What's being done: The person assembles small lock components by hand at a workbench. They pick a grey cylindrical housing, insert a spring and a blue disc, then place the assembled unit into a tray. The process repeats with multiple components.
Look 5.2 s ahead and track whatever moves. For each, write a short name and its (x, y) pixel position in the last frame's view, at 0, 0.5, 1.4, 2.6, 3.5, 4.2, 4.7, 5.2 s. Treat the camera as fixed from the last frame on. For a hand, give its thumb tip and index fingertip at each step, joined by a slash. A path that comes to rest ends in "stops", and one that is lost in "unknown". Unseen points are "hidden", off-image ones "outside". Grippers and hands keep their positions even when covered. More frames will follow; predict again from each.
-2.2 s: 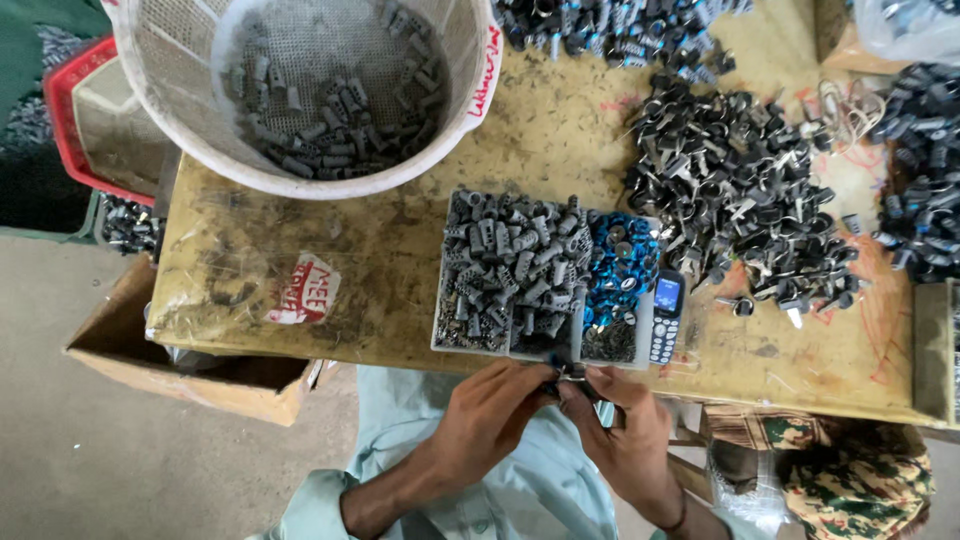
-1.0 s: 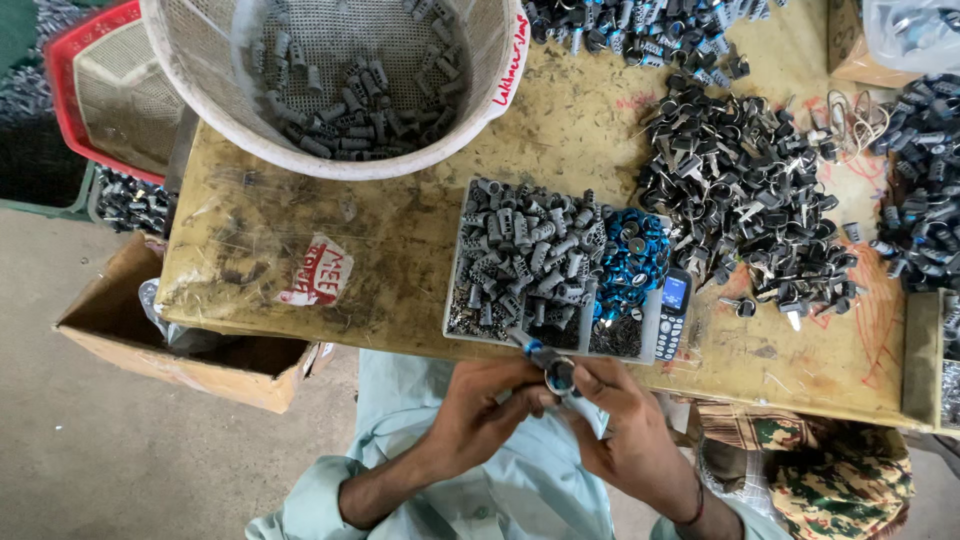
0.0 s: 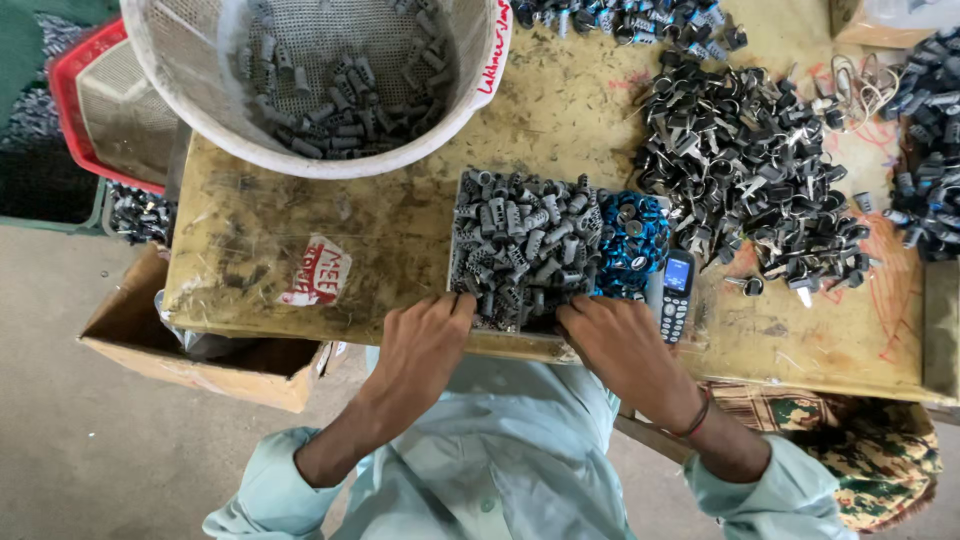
tiny metal shutter with spring: hidden hidden hidden hidden (553, 347) (576, 348) (580, 366) (567, 368)
left hand: (451, 336)/(466, 311) (459, 325)/(461, 313) (503, 344)/(509, 332) (523, 364)/(531, 347) (543, 351)/(549, 337) (544, 368)/(565, 345) (550, 385)/(574, 362) (559, 377)/(565, 356)
right hand: (582, 341)/(564, 314) (589, 336)/(571, 329) (582, 346)/(561, 335) (583, 347)/(568, 340) (588, 339)/(587, 325) (580, 357)/(586, 342) (586, 377)/(588, 360) (593, 370)/(595, 347)

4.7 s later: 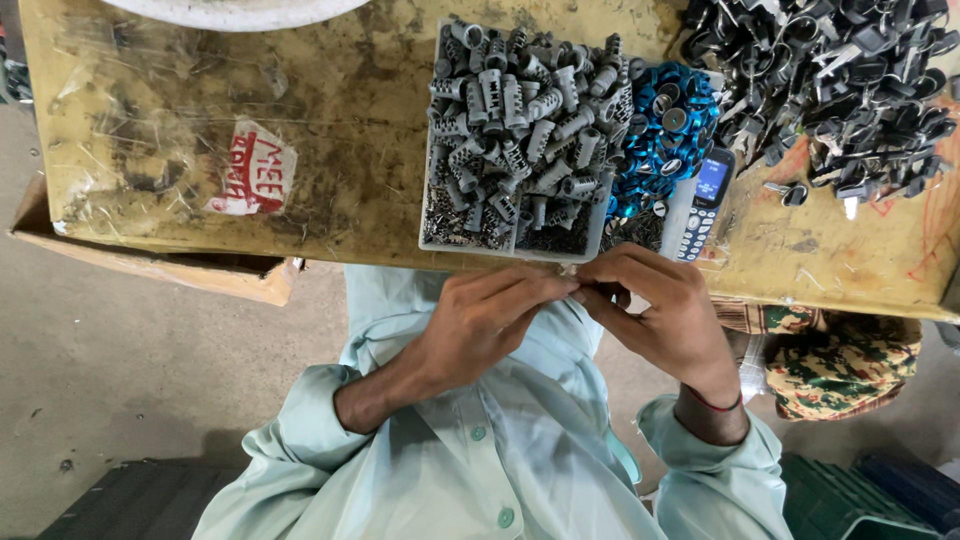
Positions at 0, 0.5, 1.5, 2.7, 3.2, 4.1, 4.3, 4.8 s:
grey cylindrical lock housing: hidden hidden hidden hidden hidden (572, 294) (567, 293) (556, 309)
tiny metal shutter with spring: (576, 283) (563, 287) (558, 317) (570, 317) (567, 314) (558, 290) (553, 290) hidden
left hand: (541, 303)/(571, 282) (553, 296)/(562, 275) (552, 324)/(556, 310) (560, 312)/(570, 307) (553, 312)/(561, 316) (546, 296)/(540, 298) (546, 297)/(540, 297) (544, 310)/(526, 310)
right hand: (582, 293)/(586, 275) (590, 286)/(595, 262) (647, 258)/(644, 236) (581, 314)/(587, 299) (571, 254)/(571, 235) (586, 289)/(572, 265) (578, 289)/(566, 267) (570, 303)/(565, 289)

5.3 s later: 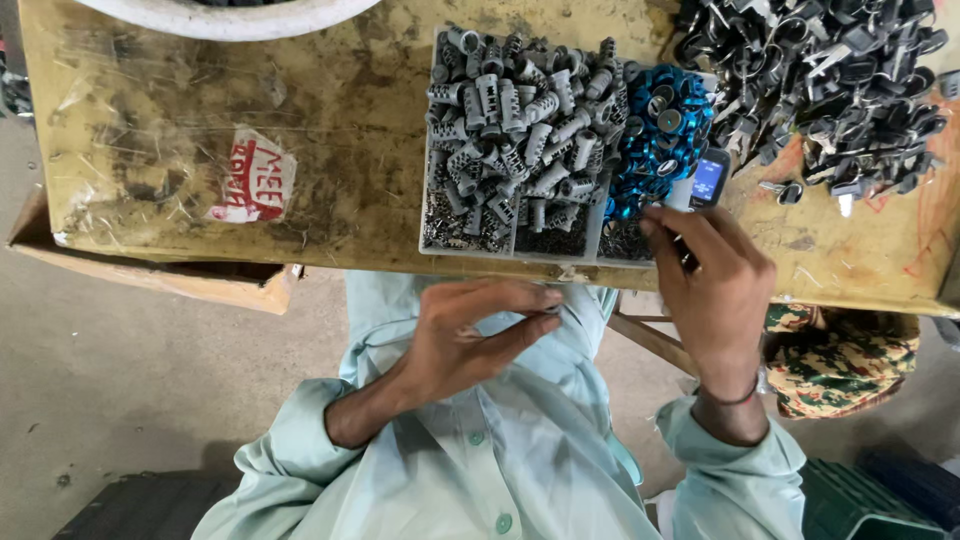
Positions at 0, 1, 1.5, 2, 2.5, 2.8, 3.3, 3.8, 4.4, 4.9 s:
grey cylindrical lock housing: (549, 309) (570, 304) (572, 297) (562, 322) (566, 312) (569, 300) (811, 243) (755, 182) stops
blue disc cap: hidden (639, 253) (583, 300) (561, 330) (573, 316) (572, 302) (655, 254) (752, 197) stops
black-headed keys on a ring: hidden hidden hidden hidden hidden (620, 293) (824, 259) (745, 233) stops
left hand: (550, 320)/(550, 299) (560, 319)/(572, 303) (537, 330)/(561, 308) (553, 342)/(573, 307) (566, 332)/(579, 298) (563, 318)/(579, 287) (530, 294)/(537, 252) (428, 273)/(453, 243) (428, 260)/(447, 240) (434, 252)/(447, 237)
right hand: (650, 224)/(658, 211) (650, 255)/(640, 244) (599, 300)/(595, 284) (577, 324)/(573, 287) (799, 183)/(799, 178) (615, 300)/(624, 275) (774, 262)/(804, 230) (575, 252)/(590, 238) (579, 244)/(587, 236) (583, 244)/(583, 231)

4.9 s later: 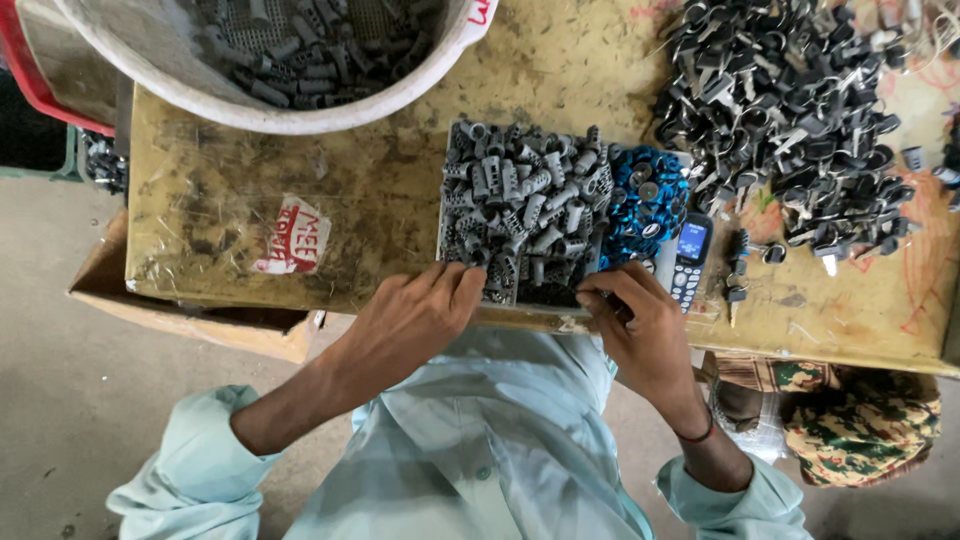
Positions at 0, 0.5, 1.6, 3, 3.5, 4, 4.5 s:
tiny metal shutter with spring: hidden hidden (568, 340) (555, 327) (563, 353) (555, 357) (571, 332)
left hand: (447, 303)/(458, 288) (445, 301)/(460, 280) (550, 344)/(557, 327) (542, 333)/(551, 322) (550, 357)/(555, 342) (550, 359)/(552, 346) (559, 331)/(565, 325)
right hand: (586, 297)/(586, 286) (602, 294)/(608, 282) (581, 343)/(577, 336) (582, 310)/(583, 292) (574, 362)/(585, 319) (633, 307)/(637, 293) (576, 344)/(587, 338)

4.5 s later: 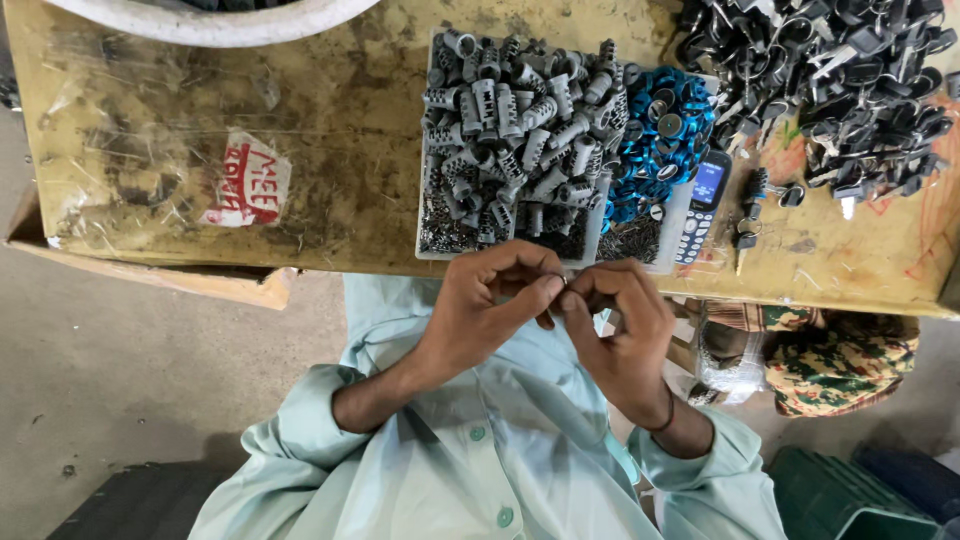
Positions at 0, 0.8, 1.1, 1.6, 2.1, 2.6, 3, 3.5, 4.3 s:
grey cylindrical lock housing: hidden hidden hidden hidden (572, 289) (574, 309) (557, 282) (579, 319) (573, 308)
tiny metal shutter with spring: (566, 283) (564, 296) (549, 305) (569, 317) (559, 297) (562, 313) hidden hidden hidden
left hand: (554, 283)/(560, 276) (549, 298)/(556, 284) (546, 313)/(549, 305) (557, 317)/(558, 311) (554, 300)/(545, 300) (552, 316)/(532, 321) (556, 306)/(545, 288) (567, 329)/(573, 318) (546, 331)/(562, 318)
right hand: (571, 295)/(582, 289) (575, 300)/(584, 298) (565, 309)/(567, 308) (578, 236)/(593, 227) (584, 290)/(583, 273) (590, 299)/(573, 287) (574, 299)/(571, 278) (650, 217)/(657, 208) (604, 314)/(595, 302)

